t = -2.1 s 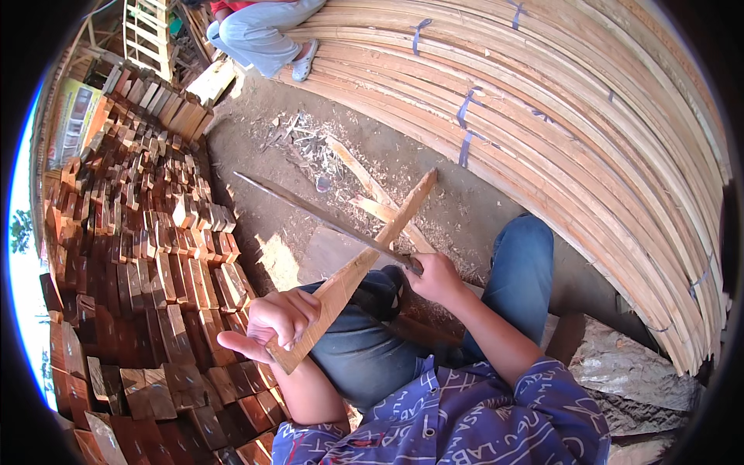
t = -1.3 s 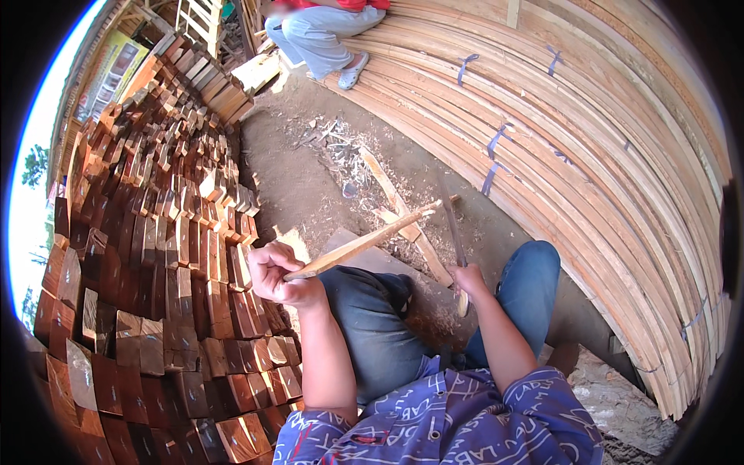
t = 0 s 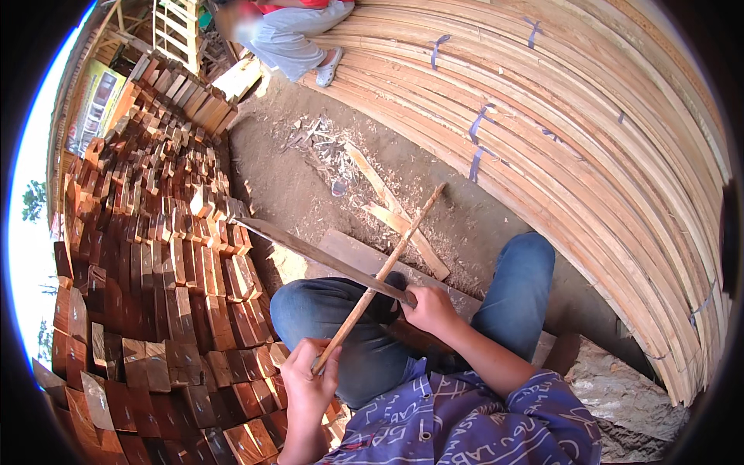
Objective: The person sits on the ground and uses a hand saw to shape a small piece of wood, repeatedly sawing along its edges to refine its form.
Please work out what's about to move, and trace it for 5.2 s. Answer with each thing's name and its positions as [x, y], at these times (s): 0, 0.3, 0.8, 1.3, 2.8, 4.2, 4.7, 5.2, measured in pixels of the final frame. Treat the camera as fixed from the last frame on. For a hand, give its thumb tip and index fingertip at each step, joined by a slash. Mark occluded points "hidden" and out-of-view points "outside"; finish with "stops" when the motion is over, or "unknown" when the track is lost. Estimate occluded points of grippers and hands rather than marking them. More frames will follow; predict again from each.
tapered flat wooden piece: [381, 277] [377, 284] [385, 282] [383, 282] [381, 282] [364, 279] stops
long machete with wooden handle: [331, 263] [330, 269] [351, 256] [336, 273] [330, 273] [342, 266] [389, 230] [373, 237]
left hand: [336, 347]/[326, 352] [344, 351]/[333, 350] [358, 359]/[351, 351] [352, 360]/[345, 350] [341, 356]/[335, 351] [332, 345]/[326, 343] [353, 347]/[344, 339] [340, 345]/[334, 342]
right hand: [401, 302]/[408, 298] [404, 316]/[410, 313] [417, 306]/[424, 306] [414, 315]/[419, 310] [412, 315]/[416, 310] [413, 298]/[419, 291] [441, 282]/[447, 279] [430, 283]/[434, 282]

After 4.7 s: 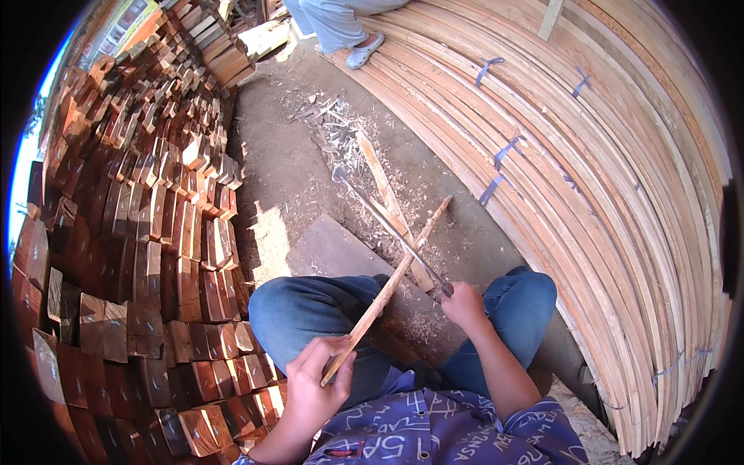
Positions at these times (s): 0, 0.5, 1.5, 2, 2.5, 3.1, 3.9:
tapered flat wooden piece: [389, 287] [385, 289] [375, 284] [375, 284] [382, 278] [379, 279] [374, 277]
long machete with wooden handle: [396, 235] [378, 238] [370, 245] [330, 258] [323, 250] [328, 249] [380, 232]
left hand: [355, 358]/[349, 349] [342, 354]/[337, 350] [322, 350]/[315, 350] [321, 346]/[313, 346] [325, 337]/[316, 337] [320, 338]/[311, 337] [313, 334]/[303, 333]
right hand: [438, 299]/[444, 297] [427, 298]/[430, 297] [422, 293]/[426, 286] [406, 304]/[410, 299] [402, 307]/[406, 301] [409, 297]/[415, 294] [432, 282]/[438, 279]

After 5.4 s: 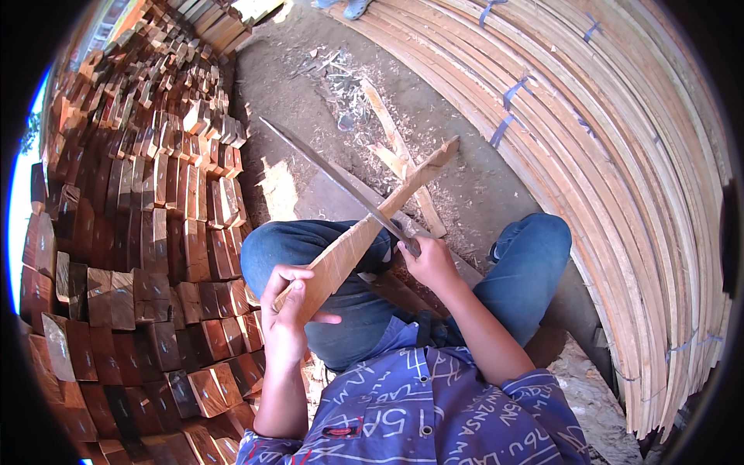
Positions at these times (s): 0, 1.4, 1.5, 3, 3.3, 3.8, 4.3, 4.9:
tapered flat wooden piece: [365, 231] [363, 222] [362, 224] [382, 203] [382, 197] [377, 197] [381, 193] [389, 190]
long machete with wooden handle: [348, 186] [382, 186] [384, 186] [405, 104] [383, 126] [431, 156] [353, 82] [413, 153]
left hand: [300, 279]/[310, 276] [295, 283]/[288, 273] [297, 284]/[289, 274] [351, 231]/[346, 222] [349, 234]/[340, 227] [352, 227]/[342, 222] [342, 230]/[331, 225] [336, 233]/[325, 228]
right hand: [401, 247]/[413, 251] [423, 243]/[430, 242] [423, 244]/[430, 244] [426, 202]/[439, 212] [444, 202]/[454, 209] [452, 221]/[459, 229] [415, 198]/[428, 209] [449, 219]/[453, 221]

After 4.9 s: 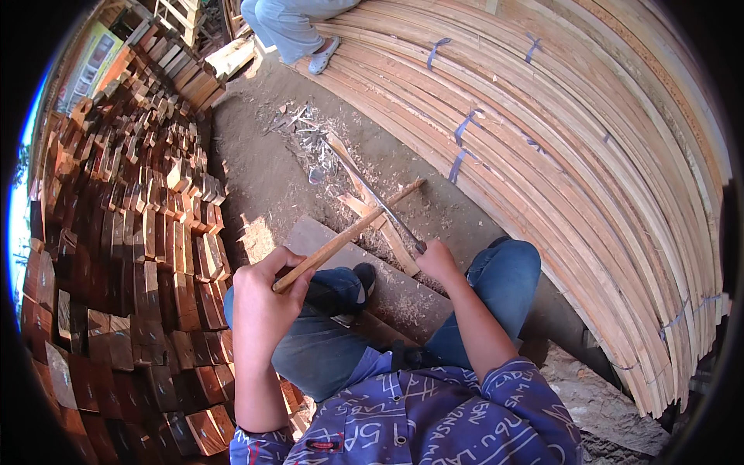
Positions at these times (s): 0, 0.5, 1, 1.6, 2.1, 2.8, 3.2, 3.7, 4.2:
tapered flat wooden piece: [349, 234] [349, 233] [335, 226] [329, 221] [325, 219] [325, 213] [326, 222] [322, 225] [323, 255]
long machete with wooden handle: [378, 199] [387, 205] [389, 223] [380, 207] [394, 224] [368, 166] [377, 203] [388, 215] [353, 218]
left hand: [308, 272]/[298, 269] [301, 272]/[292, 267] [285, 258]/[274, 257] [276, 250]/[270, 250] [276, 248]/[269, 244] [273, 237]/[265, 236] [279, 248]/[271, 244] [273, 252]/[265, 252] [289, 279]/[289, 284]
right hand: [417, 255]/[422, 256] [400, 266]/[411, 266] [390, 266]/[400, 274] [422, 268]/[427, 268] [406, 275]/[415, 277] [386, 259]/[400, 269] [415, 264]/[420, 267] [396, 278]/[409, 284] [392, 299]/[404, 299]

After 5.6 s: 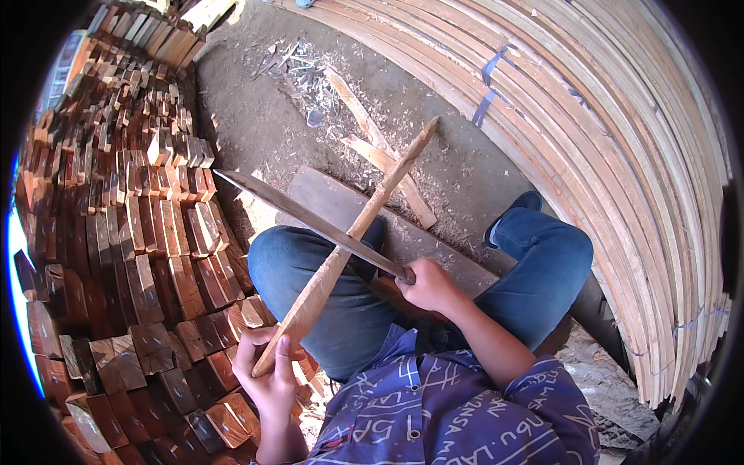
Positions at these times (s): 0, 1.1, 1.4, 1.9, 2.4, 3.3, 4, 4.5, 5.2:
tapered flat wooden piece: [348, 243] [346, 243] [345, 245] [343, 244] [342, 244] [339, 242] [344, 242] [372, 264] [357, 269]
long machete with wooden handle: [322, 227] [299, 222] [291, 222] [301, 223] [303, 218] [282, 233] [353, 178] [393, 173] [332, 212]
left hand: [281, 334]/[275, 340] [272, 335]/[267, 341] [270, 332]/[266, 341] [270, 331]/[266, 341] [267, 332]/[262, 337] [262, 330]/[258, 336] [277, 335]/[269, 340] [331, 361]/[328, 369] [319, 352]/[314, 364]
right hand: [398, 281]/[404, 282] [373, 278]/[382, 278] [381, 277]/[391, 280] [381, 279]/[388, 278] [384, 271]/[391, 272] [377, 277]/[382, 274] [408, 238]/[412, 239] [418, 260]/[429, 262] [404, 281]/[415, 269]

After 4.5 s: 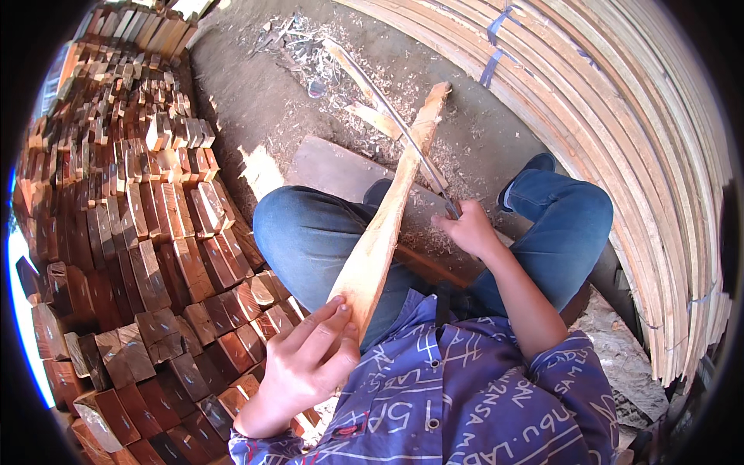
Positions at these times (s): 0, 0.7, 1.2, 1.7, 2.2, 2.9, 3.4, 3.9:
tapered flat wooden piece: [388, 219] [373, 223] [368, 226] [364, 225] [362, 224] [370, 208] [356, 210] [362, 221]
long machete with wooden handle: [403, 130] [341, 172] [316, 178] [300, 195] [302, 196] [327, 156] [310, 157] [352, 150]
left hand: [346, 330]/[343, 339] [333, 320]/[327, 334] [329, 317]/[325, 329] [327, 316]/[321, 327] [322, 315]/[317, 323] [318, 310]/[315, 323] [302, 306]/[298, 311] [318, 316]/[315, 327]
right hand: [434, 220]/[445, 223] [421, 242]/[432, 229] [411, 237]/[421, 232] [412, 242]/[419, 235] [414, 237]/[424, 232] [422, 211]/[428, 206] [405, 213]/[412, 205] [439, 197]/[446, 194]

